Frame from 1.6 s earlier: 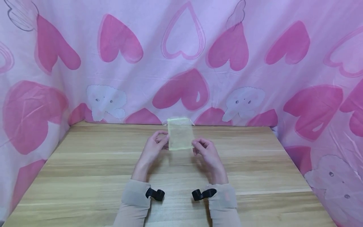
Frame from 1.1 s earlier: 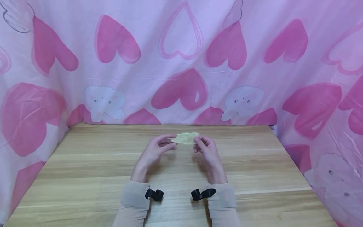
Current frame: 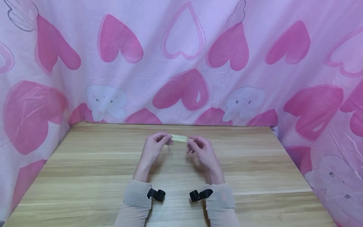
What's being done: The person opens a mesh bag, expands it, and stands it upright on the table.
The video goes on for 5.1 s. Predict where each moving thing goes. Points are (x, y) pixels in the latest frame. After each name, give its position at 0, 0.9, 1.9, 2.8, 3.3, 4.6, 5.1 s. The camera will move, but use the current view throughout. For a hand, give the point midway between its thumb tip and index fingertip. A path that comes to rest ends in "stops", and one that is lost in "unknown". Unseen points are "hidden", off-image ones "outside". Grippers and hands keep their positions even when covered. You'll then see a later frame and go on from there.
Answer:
pale yellow drawstring mesh bag: (180, 139) (181, 140) (181, 142) (181, 145) (181, 150) (179, 140) (182, 147)
left hand: (171, 136) (175, 142) (173, 138) (173, 138) (174, 137) (180, 138) (183, 141)

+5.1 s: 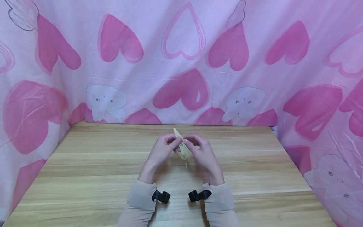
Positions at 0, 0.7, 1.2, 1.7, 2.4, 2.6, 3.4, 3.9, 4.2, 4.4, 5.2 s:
pale yellow drawstring mesh bag: (183, 146) (182, 149) (181, 145) (183, 138) (183, 142) (183, 143) (182, 146) (183, 146) (184, 145) (184, 146) (183, 152)

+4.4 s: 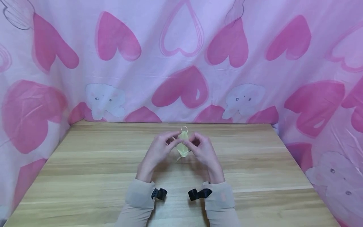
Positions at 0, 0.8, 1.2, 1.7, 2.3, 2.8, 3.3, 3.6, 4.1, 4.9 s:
pale yellow drawstring mesh bag: (183, 144) (182, 151) (182, 148) (182, 146) (181, 145) (181, 145) (179, 141) (182, 141) (183, 141) (181, 135)

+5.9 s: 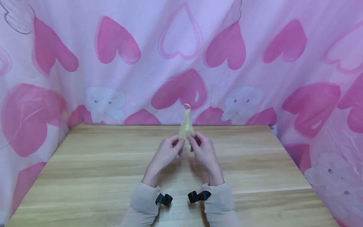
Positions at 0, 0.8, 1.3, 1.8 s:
pale yellow drawstring mesh bag: (186, 129) (186, 124) (181, 122) (181, 122)

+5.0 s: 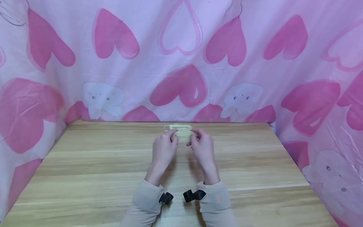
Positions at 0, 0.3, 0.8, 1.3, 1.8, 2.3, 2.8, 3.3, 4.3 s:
pale yellow drawstring mesh bag: (181, 131) (182, 130) (181, 126) (182, 125) (182, 124) (184, 124) (182, 124) (182, 124) (183, 131)
left hand: (176, 133) (175, 132) (173, 126) (172, 126) (174, 127) (175, 127) (173, 126) (174, 127) (180, 133)

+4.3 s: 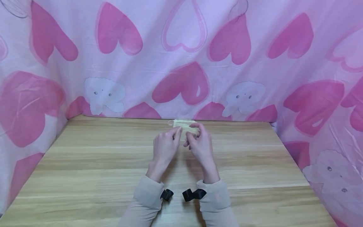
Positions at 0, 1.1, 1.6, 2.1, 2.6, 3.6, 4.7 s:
pale yellow drawstring mesh bag: (185, 129) (185, 136) (186, 138) (184, 138) (184, 141) (184, 139) (184, 137)
left hand: (182, 131) (184, 133) (183, 134) (180, 134) (183, 135) (184, 136) (180, 138)
right hand: (188, 130) (189, 137) (189, 139) (188, 138) (187, 141) (188, 137) (188, 135)

